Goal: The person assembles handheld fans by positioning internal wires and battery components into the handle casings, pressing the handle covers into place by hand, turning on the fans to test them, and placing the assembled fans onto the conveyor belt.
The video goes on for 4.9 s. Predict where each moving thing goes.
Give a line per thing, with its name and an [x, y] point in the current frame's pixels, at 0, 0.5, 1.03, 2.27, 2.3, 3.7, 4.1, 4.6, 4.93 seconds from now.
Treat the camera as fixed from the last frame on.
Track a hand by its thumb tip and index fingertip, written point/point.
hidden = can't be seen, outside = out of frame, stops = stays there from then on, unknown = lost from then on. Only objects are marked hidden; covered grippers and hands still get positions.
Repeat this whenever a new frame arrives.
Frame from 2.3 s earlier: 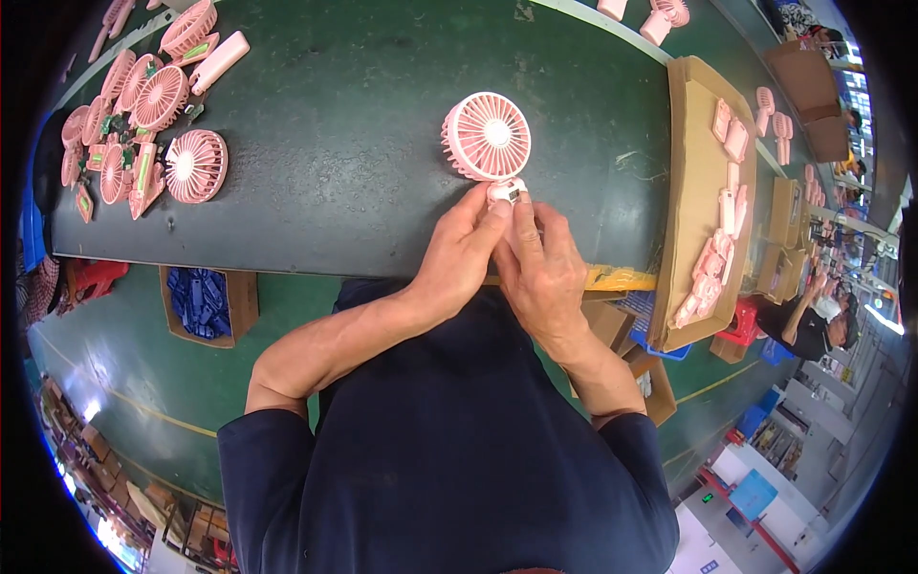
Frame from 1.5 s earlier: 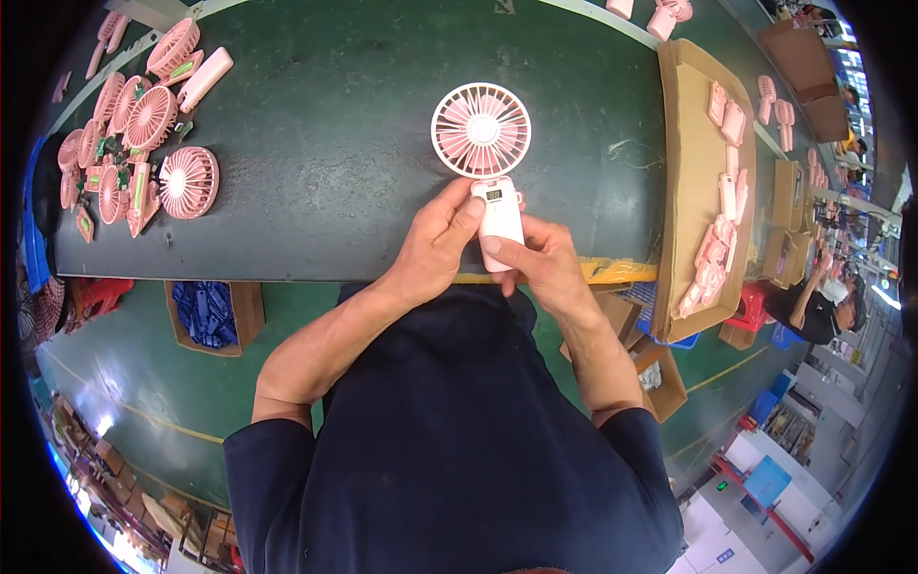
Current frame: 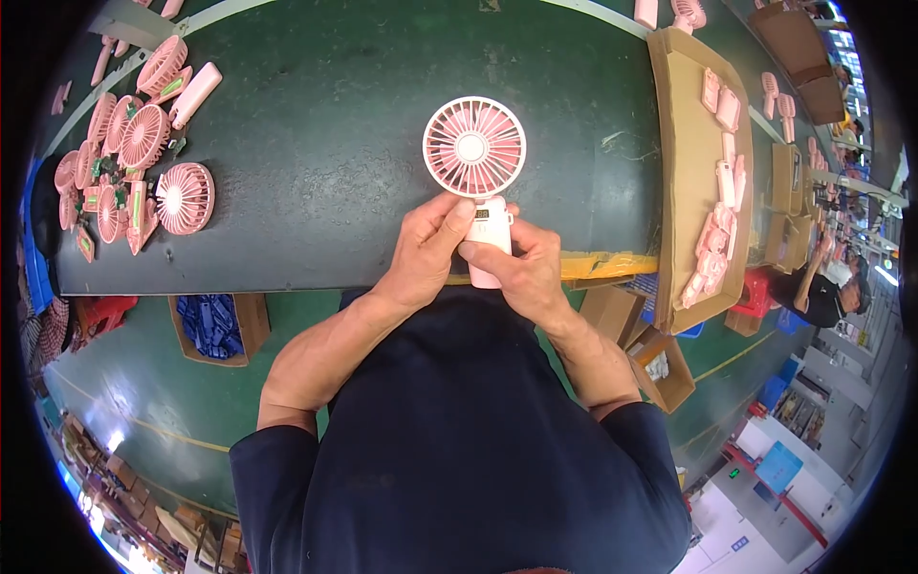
pink handheld fan: [478, 169] [470, 170] [482, 172] [607, 181] [606, 182] [573, 130] [624, 66] hidden outside
pink handle cover: [489, 238] [497, 228] [504, 234] hidden hidden [483, 233] [411, 183] outside outside
left hand: [464, 198]/[498, 201] [459, 198]/[494, 187] [473, 198]/[502, 191] [477, 223]/[471, 182] [476, 226]/[471, 187] [492, 166]/[485, 160] [442, 126]/[442, 123] outside outside
right hand: [468, 245]/[467, 234] [477, 234]/[490, 226] [496, 223]/[484, 221] [493, 190]/[505, 159] [494, 193]/[505, 162] [487, 203]/[482, 212] [555, 82]/[554, 77] outside outside

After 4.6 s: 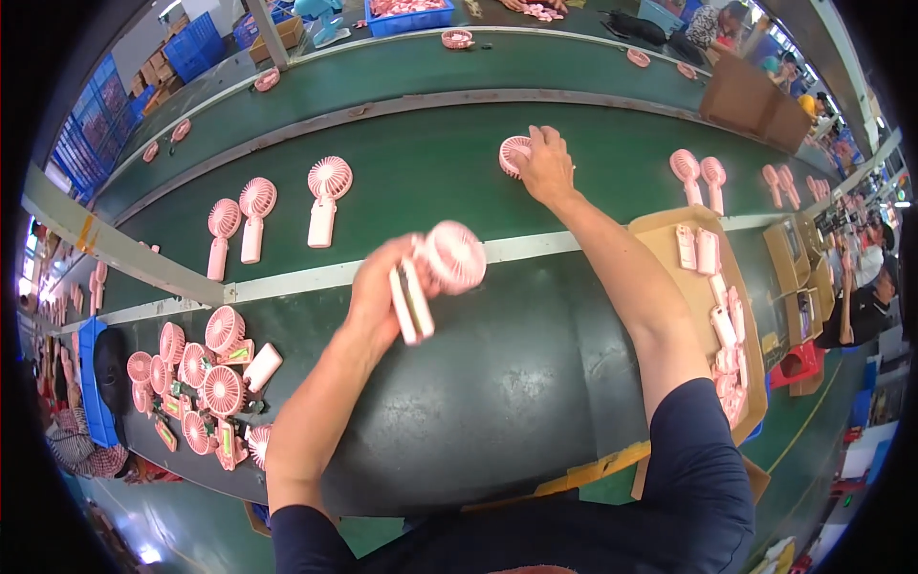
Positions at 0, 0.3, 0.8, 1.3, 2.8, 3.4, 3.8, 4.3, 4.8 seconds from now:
pink handheld fan: [439, 267] [465, 156] [566, 322] stops
pink handle cover: [403, 306] [440, 188] [452, 191] [479, 188] [479, 343] stops
pink handheld fan: [522, 156] [534, 161] [553, 178] [550, 351] [518, 451] [493, 461] [486, 464] [453, 451] [459, 468]
left hand: [406, 240]/[422, 244] [445, 205]/[430, 190] [465, 287]/[456, 261] [486, 214]/[465, 158] [479, 434]/[479, 416] [510, 460]/[510, 452] [503, 466]/[510, 458] [457, 442]/[484, 440] [476, 453]/[491, 445]
right hand: [516, 155]/[532, 128] [517, 165]/[545, 133] [541, 187]/[565, 149] [544, 332]/[562, 298] [552, 422]/[532, 372] [507, 426]/[519, 381] [489, 437]/[504, 386] [517, 438]/[516, 424] [500, 481]/[497, 476]

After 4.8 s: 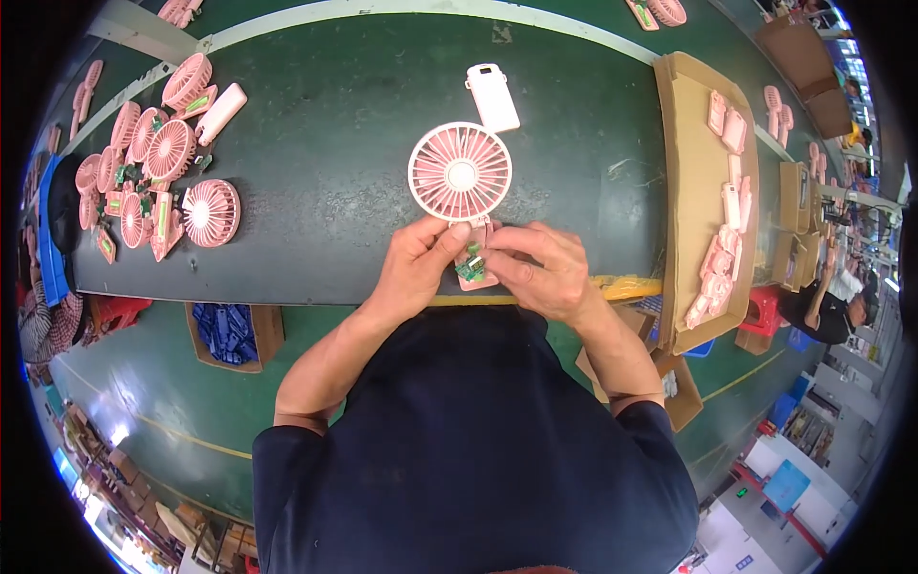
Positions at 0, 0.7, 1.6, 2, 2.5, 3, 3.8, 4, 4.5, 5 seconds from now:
pink handle cover: [492, 98] [492, 98] [492, 98] [492, 98] [492, 98] [492, 98] [497, 130] [498, 147] [517, 203] [479, 223]
pink handheld fan: [465, 198] [470, 197] [477, 202] [467, 194] [438, 179] [448, 187] [436, 184] [436, 185] [440, 183] [442, 180]
left hand: [462, 226]/[480, 225] [454, 212]/[484, 219] [468, 220]/[494, 228] [470, 217]/[489, 219] [452, 206]/[471, 197] [460, 218]/[479, 206] [448, 207]/[469, 201] [448, 204]/[470, 200] [455, 204]/[475, 197] [426, 195]/[470, 193]
right hand: [489, 267]/[491, 253] [496, 241]/[492, 231] [506, 252]/[507, 241] [496, 241]/[498, 231] [473, 246]/[473, 231] [483, 226]/[487, 202] [495, 153]/[511, 116] [503, 181]/[519, 144] [522, 235]/[541, 198] [491, 255]/[497, 215]

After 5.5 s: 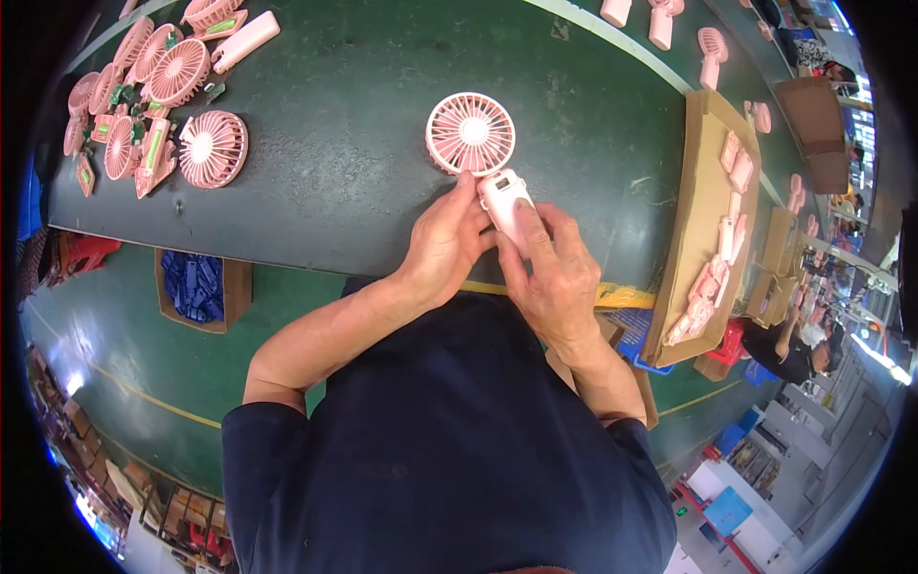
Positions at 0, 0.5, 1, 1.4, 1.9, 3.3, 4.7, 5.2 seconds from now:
pink handle cover: [511, 210] [509, 208] [521, 225] [516, 214] [510, 223] [554, 231] [711, 34] [711, 34]
pink handheld fan: [480, 158] [483, 159] [504, 169] [499, 170] [494, 170] [536, 173] [713, 10] [713, 10]
left hand: [459, 170]/[506, 174] [480, 183]/[509, 183] [491, 193]/[514, 189] [507, 214]/[523, 195] [492, 205]/[513, 193] [496, 200]/[519, 180] [530, 100]/[536, 75] outside
right hand: [512, 242]/[525, 202] [504, 243]/[516, 204] [507, 245]/[531, 208] [512, 245]/[528, 208] [500, 247]/[521, 210] [505, 250]/[529, 207] [601, 61]/[596, 59] [600, 54]/[592, 56]

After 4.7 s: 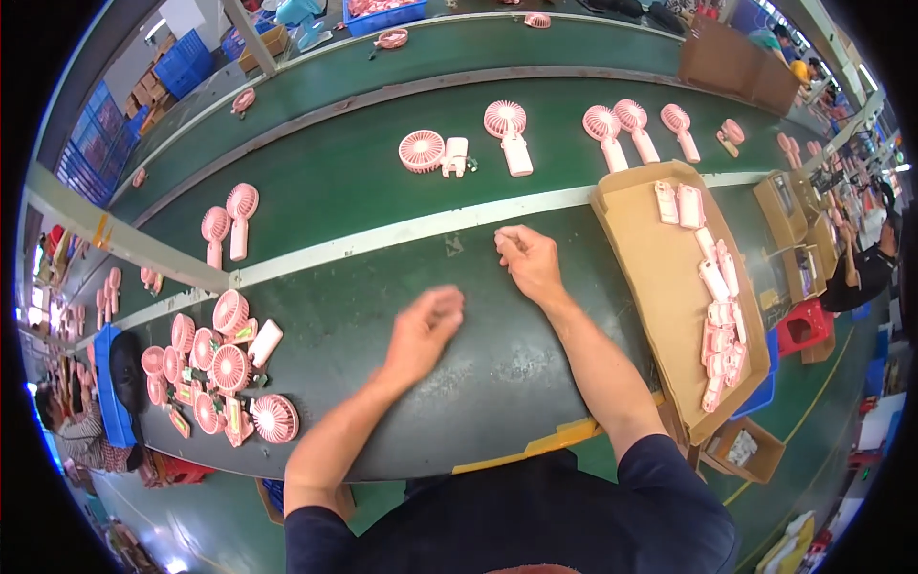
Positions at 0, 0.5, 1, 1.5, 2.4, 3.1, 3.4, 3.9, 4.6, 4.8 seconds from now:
pink handheld fan: [432, 152] [441, 146] [419, 210] [409, 359] [475, 326] [508, 317] [503, 317] [461, 357] [479, 366] [473, 364]
left hand: [454, 316]/[451, 292] [438, 171]/[425, 130] [421, 240]/[397, 193] [441, 361]/[400, 301] [491, 391]/[517, 389] [504, 383]/[500, 336] [503, 380]/[473, 316] [411, 353]/[437, 342] [463, 380]/[474, 370] [458, 374]/[473, 378]
right hand: [495, 239]/[493, 238] [491, 233]/[489, 238] [496, 231]/[494, 234] [486, 251]/[485, 246] [496, 314]/[484, 293] [541, 305]/[513, 301] [536, 303]/[501, 293] [479, 355]/[468, 327] [469, 356]/[483, 323] [463, 357]/[478, 328]

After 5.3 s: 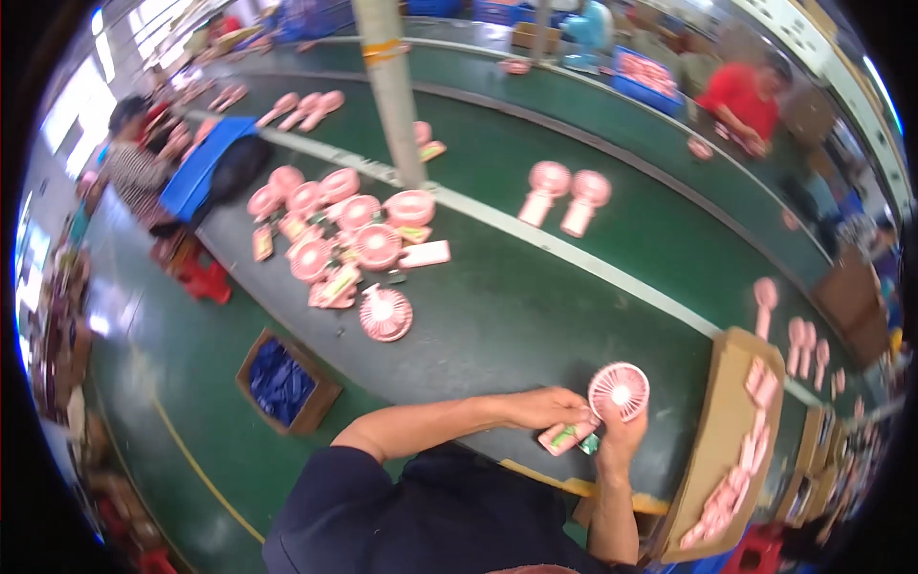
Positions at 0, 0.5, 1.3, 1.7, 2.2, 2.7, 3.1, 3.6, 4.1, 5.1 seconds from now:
pink handheld fan: [610, 403] [596, 400] [558, 369] [566, 385] [575, 395] [573, 392] [571, 394] [575, 397] [575, 398] [566, 377]
left hand: [588, 415]/[586, 429] [583, 418]/[581, 431] [550, 376]/[565, 388] [555, 393]/[568, 407] [559, 409]/[570, 415] [561, 406]/[573, 411] [563, 405]/[572, 416] [564, 403]/[576, 416] [567, 407]/[578, 418] [566, 393]/[578, 398]
right hand: [605, 398]/[622, 379] [594, 397]/[603, 375] [577, 418]/[592, 402] [581, 420]/[599, 407] [577, 418]/[585, 407] [579, 425]/[582, 416] [574, 438]/[575, 430] [579, 428]/[580, 422] [583, 431]/[582, 423] [564, 417]/[570, 410]

